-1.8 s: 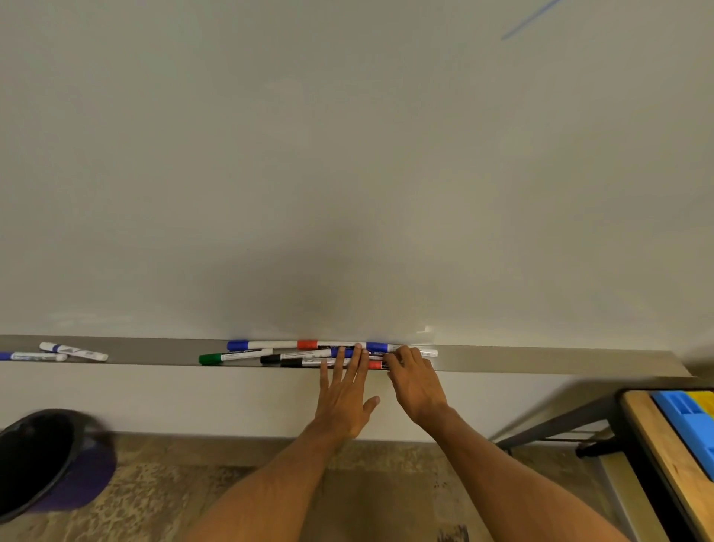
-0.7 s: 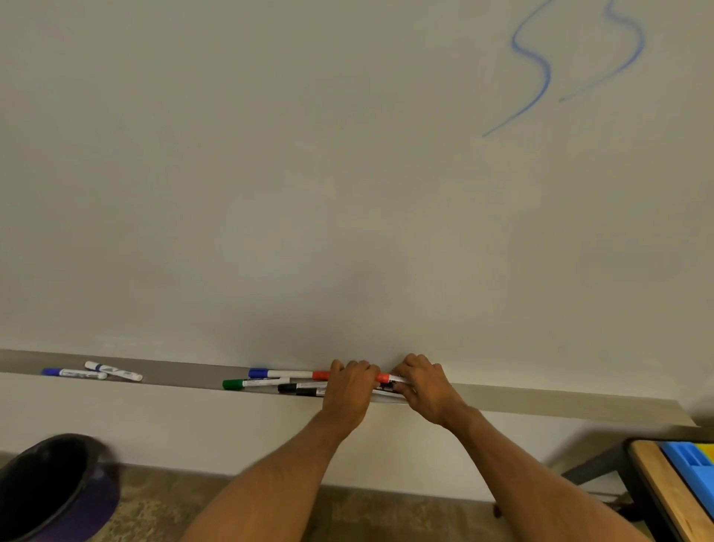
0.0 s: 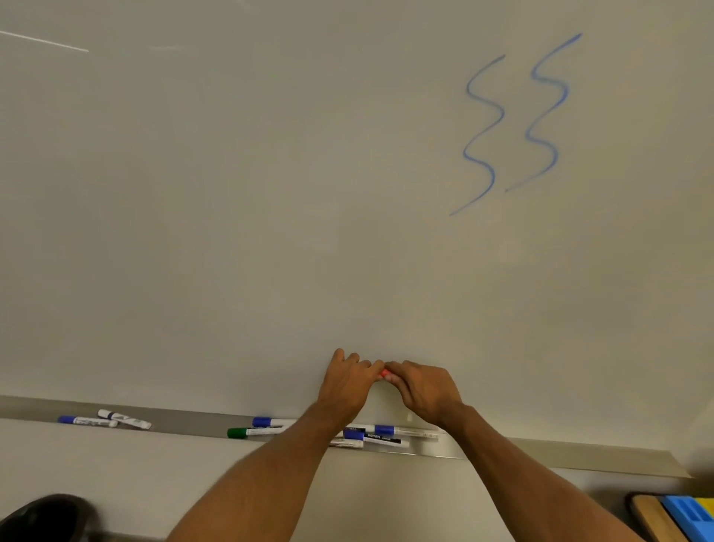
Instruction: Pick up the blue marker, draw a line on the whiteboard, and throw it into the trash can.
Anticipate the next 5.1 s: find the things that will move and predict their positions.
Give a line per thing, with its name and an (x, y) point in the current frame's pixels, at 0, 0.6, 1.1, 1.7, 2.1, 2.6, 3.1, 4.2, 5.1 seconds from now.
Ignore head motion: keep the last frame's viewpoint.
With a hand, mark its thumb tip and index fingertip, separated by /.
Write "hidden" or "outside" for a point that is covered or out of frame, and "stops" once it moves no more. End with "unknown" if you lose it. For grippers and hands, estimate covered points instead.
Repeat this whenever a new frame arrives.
red-capped white marker: (393, 375) (399, 367) (411, 239) (430, 117) (460, 114) (430, 199) (421, 270) (317, 356) (141, 397)
left hand: (375, 371)/(376, 358) (357, 388)/(362, 369) (355, 251)/(350, 220) (366, 101)/(361, 57) (366, 97)/(361, 56) (365, 101)/(360, 57) (365, 105)/(360, 63) (281, 365)/(281, 344) (130, 419)/(124, 409)
right hand: (386, 371)/(381, 363) (374, 367)/(378, 348) (410, 256)/(409, 234) (420, 122)/(427, 89) (452, 97)/(459, 73) (423, 188)/(425, 165) (412, 258)/(414, 235) (324, 366)/(313, 350) (154, 397)/(136, 391)

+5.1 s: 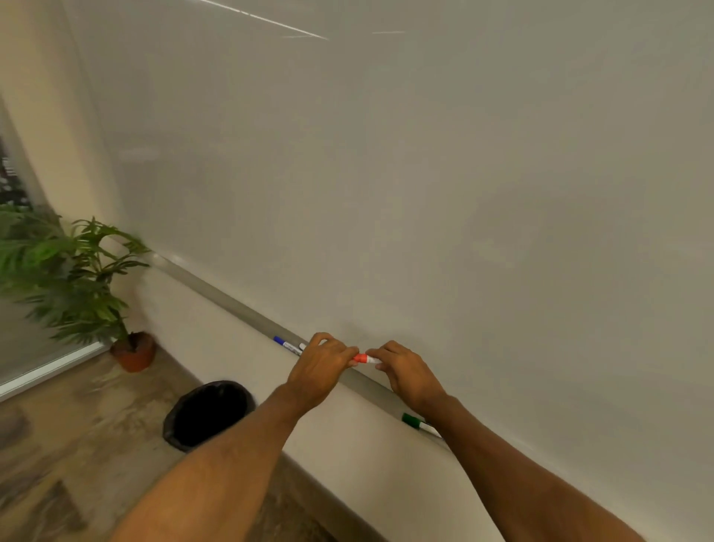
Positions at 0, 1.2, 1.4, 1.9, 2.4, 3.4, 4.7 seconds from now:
red-capped white marker: (369, 360) (170, 360) (172, 364) (187, 379) (192, 397) hidden hidden
left hand: (354, 374)/(352, 364) (168, 368)/(154, 345) (166, 365)/(153, 347) (173, 383)/(161, 372) (176, 403)/(166, 395) (145, 352)/(135, 340) (308, 363)/(307, 334)
right hand: (379, 364)/(365, 352) (170, 366)/(171, 358) (175, 370)/(171, 360) (193, 376)/(186, 373) (198, 391)/(192, 392) (152, 350)/(164, 338) (309, 359)/(332, 340)

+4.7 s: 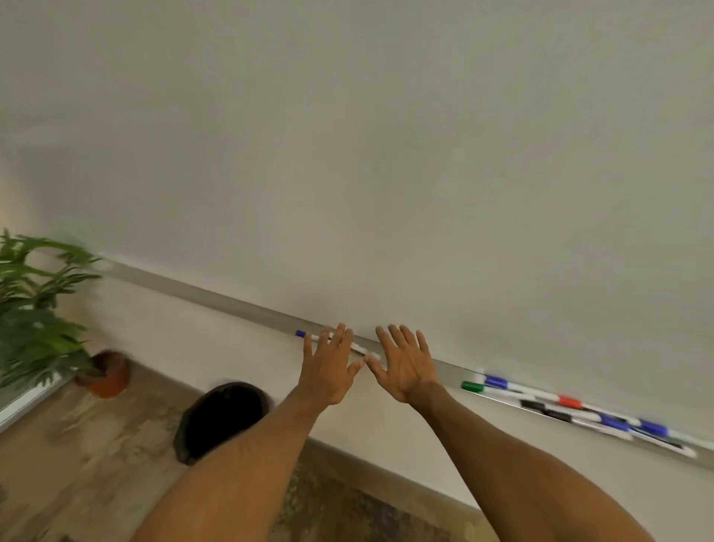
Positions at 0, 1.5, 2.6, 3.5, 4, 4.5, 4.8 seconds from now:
blue-capped white marker: (647, 436) (647, 436) (691, 413) outside outside outside outside
left hand: (369, 359)/(355, 325) (632, 463)/(612, 417) (646, 406)/(640, 402) (669, 376)/(686, 362) outside outside outside
right hand: (373, 354)/(385, 327) (660, 456)/(643, 424) (668, 423)/(665, 411) outside/(708, 335) outside outside outside

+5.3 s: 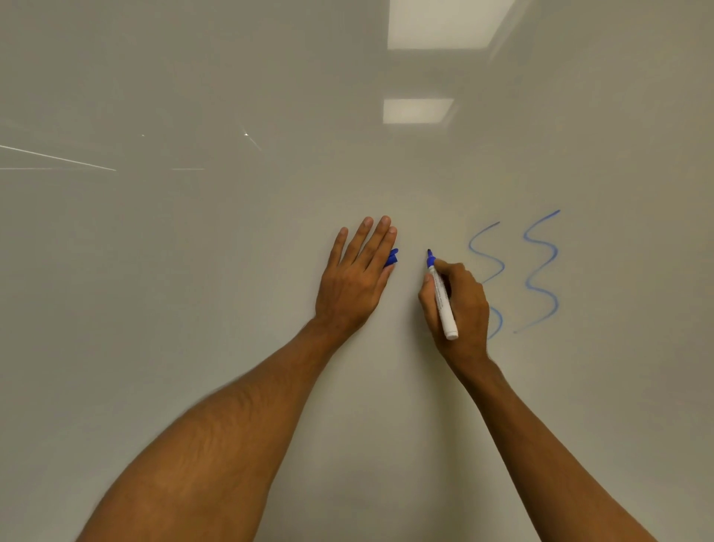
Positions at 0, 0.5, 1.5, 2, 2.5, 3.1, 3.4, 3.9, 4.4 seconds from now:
blue-capped white marker: (441, 296) (448, 369) (283, 432) (163, 531) outside outside outside outside outside
left hand: (390, 262)/(385, 227) (389, 263)/(384, 229) (226, 445)/(229, 410) outside outside outside outside outside outside
right hand: (424, 281)/(435, 267) (438, 349)/(442, 342) (261, 460)/(255, 447) outside/(120, 531) outside outside outside outside outside

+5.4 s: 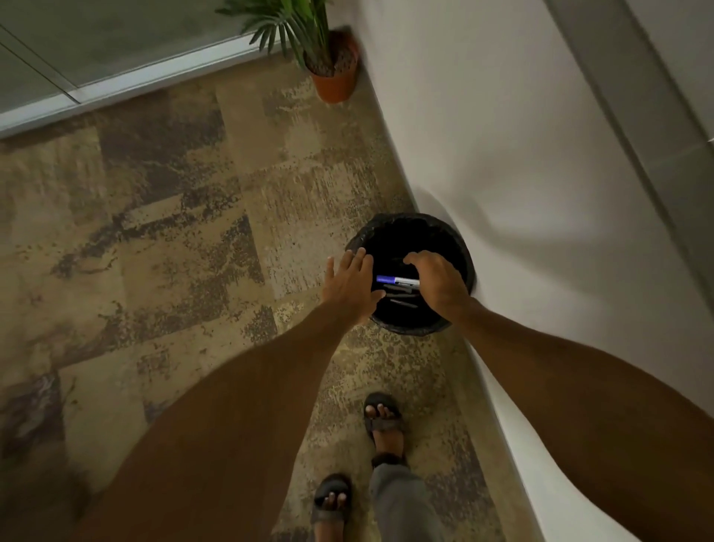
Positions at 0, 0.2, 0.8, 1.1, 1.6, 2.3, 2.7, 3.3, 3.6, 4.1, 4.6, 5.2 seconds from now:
left hand: (382, 288)/(367, 250) (381, 277)/(363, 240) (398, 264)/(368, 192) (443, 401)/(404, 220) unknown
right hand: (417, 269)/(408, 255) (425, 267)/(412, 250) (392, 279)/(434, 239) (462, 408)/(554, 261) unknown

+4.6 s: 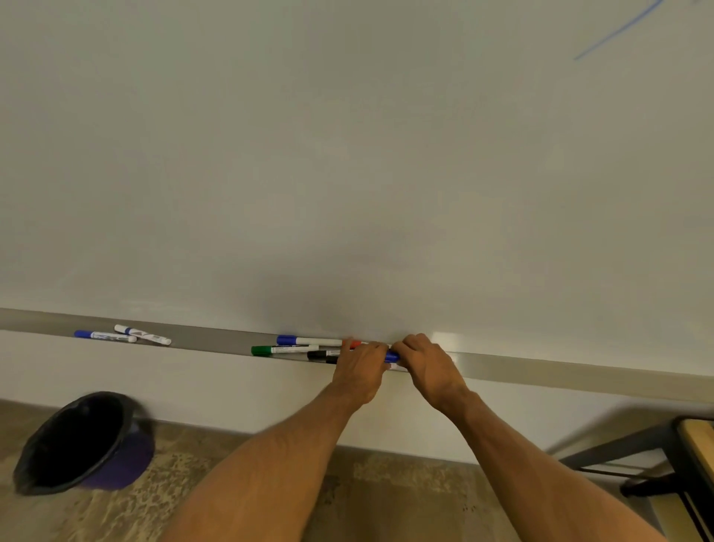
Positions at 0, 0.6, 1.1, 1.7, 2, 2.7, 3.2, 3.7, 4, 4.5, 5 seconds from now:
blue-capped white marker: (406, 359) (401, 319) (422, 266) outside outside outside (541, 117) (425, 148) (360, 218) (301, 257) (280, 265)
left hand: (392, 358)/(390, 348) (364, 318)/(360, 309) (363, 284)/(356, 268) (443, 7)/outside outside outside outside (342, 154)/(353, 98) (288, 242)/(295, 202) (258, 300)/(263, 260) (244, 262)/(255, 272)
right hand: (400, 367)/(393, 353) (377, 321)/(369, 307) (404, 267)/(399, 241) outside outside outside (530, 77)/(542, 75) (419, 176)/(401, 135) (347, 225)/(345, 197) (291, 268)/(280, 250) (278, 268)/(256, 256)

